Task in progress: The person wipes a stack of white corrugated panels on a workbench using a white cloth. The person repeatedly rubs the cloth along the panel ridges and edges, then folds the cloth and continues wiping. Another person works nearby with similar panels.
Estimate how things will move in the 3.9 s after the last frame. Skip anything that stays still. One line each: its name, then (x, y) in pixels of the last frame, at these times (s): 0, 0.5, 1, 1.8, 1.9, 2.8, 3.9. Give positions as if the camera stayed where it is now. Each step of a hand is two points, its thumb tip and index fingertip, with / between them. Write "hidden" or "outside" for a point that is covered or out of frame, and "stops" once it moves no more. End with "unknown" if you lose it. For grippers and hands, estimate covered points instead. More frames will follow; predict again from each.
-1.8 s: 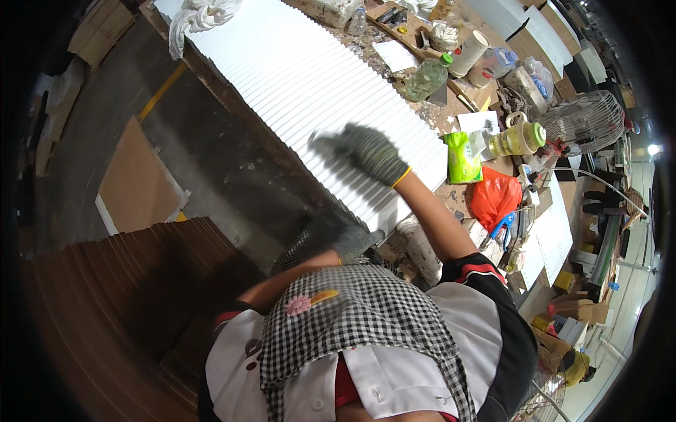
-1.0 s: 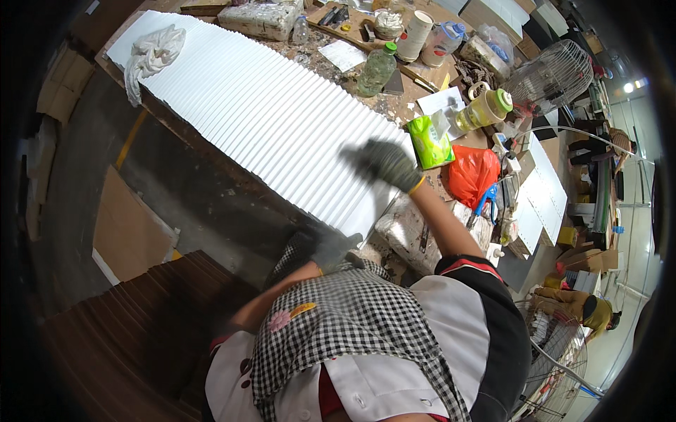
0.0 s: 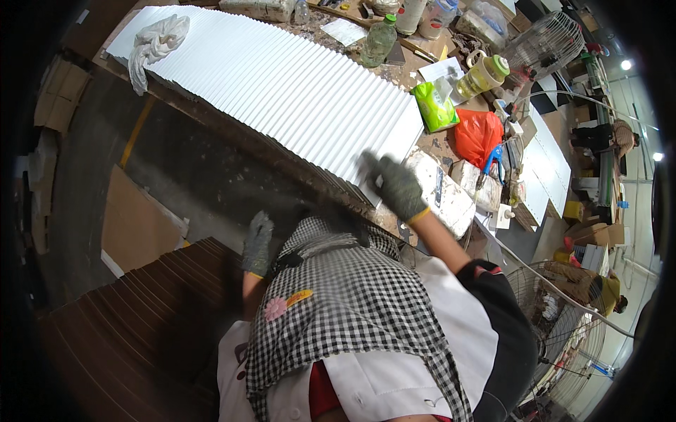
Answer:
small sandpaper piece: (356, 156) (350, 181) (273, 55) (171, 127) (168, 127) (194, 85) (255, 9)
left hand: (272, 226)/(264, 213) (242, 246)/(238, 236) (210, 226)/(206, 217) (173, 169)/(173, 162) (173, 168)/(173, 162) (187, 41)/(176, 26) (181, 40)/(171, 27)
right hand: (369, 176)/(370, 156) (351, 190)/(354, 169) (273, 61)/(280, 49) (178, 113)/(183, 106) (170, 120)/(173, 114) (200, 96)/(195, 90) (250, 22)/(246, 19)

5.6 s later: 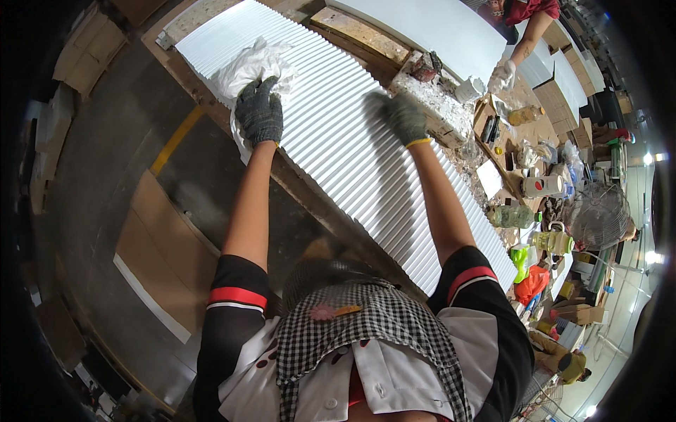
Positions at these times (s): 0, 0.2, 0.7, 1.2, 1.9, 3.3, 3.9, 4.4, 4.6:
white cloth: (251, 74) (250, 73) (217, 95) (219, 118) stops
small sandpaper piece: hidden (381, 95) hidden hidden hidden (342, 52) (329, 56) (308, 58) (299, 59)
left hand: (275, 96)/(275, 79) (275, 97)/(275, 79) (226, 127)/(216, 120) (240, 148)/(228, 139) (240, 153)/(228, 144) (249, 147)/(234, 140) stops
right hand: (384, 99)/(381, 93) (378, 104)/(382, 97) (354, 107)/(351, 103) (362, 90)/(356, 84) (358, 89)/(348, 80) (344, 60)/(340, 52) (343, 62)/(338, 58) (349, 52)/(341, 42) (318, 63)/(308, 55)

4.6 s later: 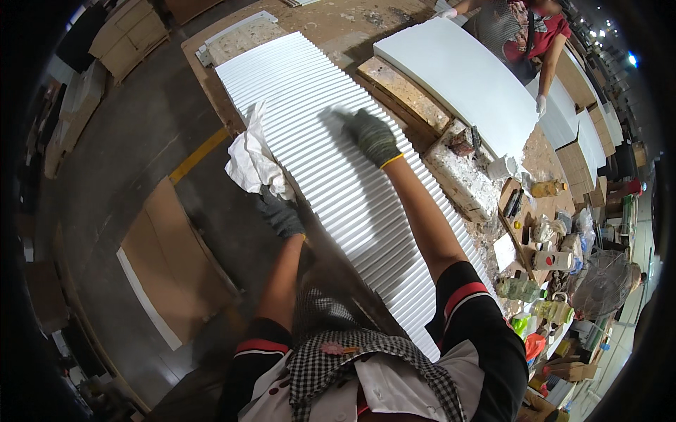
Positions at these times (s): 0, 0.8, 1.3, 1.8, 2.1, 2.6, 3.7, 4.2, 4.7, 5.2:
white cloth: (254, 160) (206, 190) (173, 172) (197, 180) (199, 147) (219, 122) stops
small sandpaper piece: (343, 114) (357, 84) (292, 100) (314, 87) (296, 101) (299, 91) (336, 58) (282, 60) (229, 69) (266, 49)
left hand: (281, 195)/(263, 185) (183, 210)/(187, 212) (170, 186)/(166, 182) (185, 197)/(180, 190) (202, 149)/(206, 138) (234, 131)/(231, 120) (241, 139)/(232, 128) (245, 135)/(232, 126) (241, 135)/(233, 126) (240, 139)/(231, 133)
right hand: (362, 123)/(353, 111) (355, 93)/(359, 84) (281, 115)/(294, 104) (318, 97)/(313, 84) (308, 114)/(294, 103) (303, 101)/(298, 95) (333, 59)/(337, 53) (320, 49)/(325, 41) (235, 80)/(227, 70) (256, 58)/(263, 50)

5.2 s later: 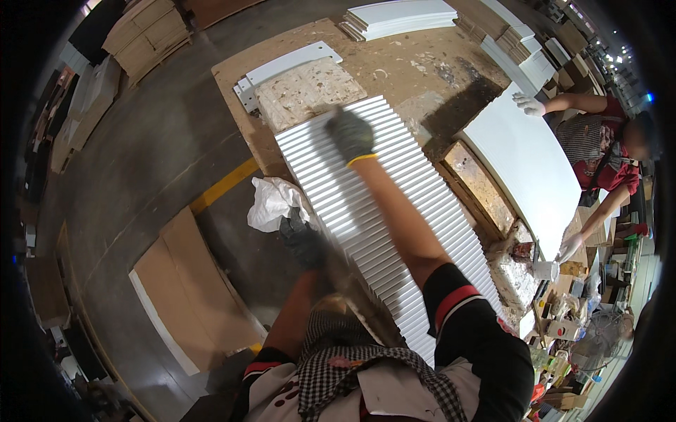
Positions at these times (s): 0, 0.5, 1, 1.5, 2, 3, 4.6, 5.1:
white cloth: (276, 203) (275, 202) (278, 201) (277, 201) (277, 202) (218, 288) (476, 311) (479, 285)
small sandpaper piece: (342, 116) (381, 98) (305, 128) (330, 132) (362, 133) (349, 248) (325, 367) (321, 366)
left hand: (300, 222)/(289, 214) (303, 222)/(291, 214) (312, 220)/(297, 206) (312, 220)/(297, 206) (309, 219)/(299, 206) (232, 291)/(220, 279) (330, 377)/(327, 364) (320, 379)/(318, 367)
right hand: (327, 123)/(334, 112) (376, 107)/(380, 93) (294, 147)/(305, 137) (315, 146)/(328, 136) (349, 140)/(363, 131) (362, 274)/(358, 238) (458, 325)/(470, 321) (459, 295)/(479, 279)

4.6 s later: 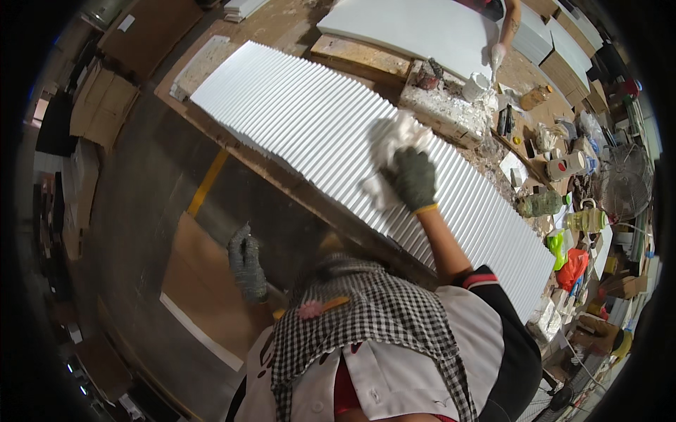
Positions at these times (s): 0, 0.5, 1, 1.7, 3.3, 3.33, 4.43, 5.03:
white cloth: (399, 146) (368, 110) (341, 156) (377, 136) (286, 141) (284, 145) (355, 81) (349, 80)
small sandpaper piece: (245, 229) (240, 227) (223, 234) (240, 234) hidden hidden hidden hidden
left hand: (254, 240)/(247, 226) (244, 244)/(240, 231) (231, 248)/(227, 237) (244, 242)/(241, 232) (302, 219)/(294, 202) (301, 218)/(295, 201) (231, 153)/(218, 154) (242, 150)/(225, 151)
right hand: (388, 167)/(403, 160) (347, 124)/(372, 109) (341, 153)/(343, 137) (374, 152)/(379, 150) (304, 163)/(292, 139) (303, 168)/(289, 145) (342, 91)/(351, 84) (347, 100)/(348, 95)

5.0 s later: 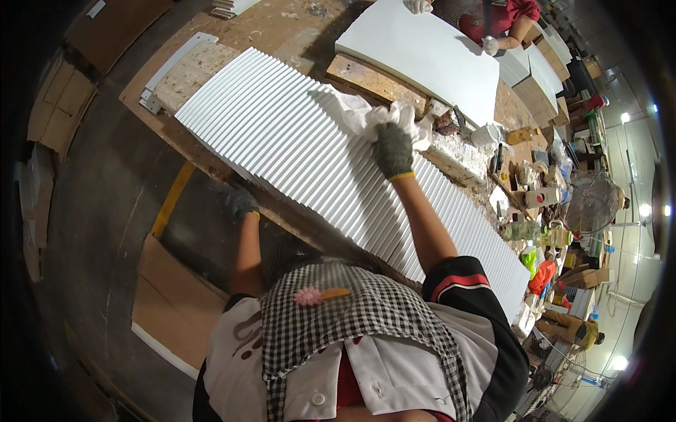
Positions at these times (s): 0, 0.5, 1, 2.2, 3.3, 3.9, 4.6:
white cloth: (378, 119) (327, 114) (256, 171) (293, 87) (263, 146) (248, 166) (245, 143)
right hand: (374, 141)/(375, 135) (341, 114)/(344, 93) (271, 158)/(262, 142) (295, 108)/(302, 97) (279, 133)/(277, 125) (265, 157)/(255, 146) (270, 152)/(266, 141)

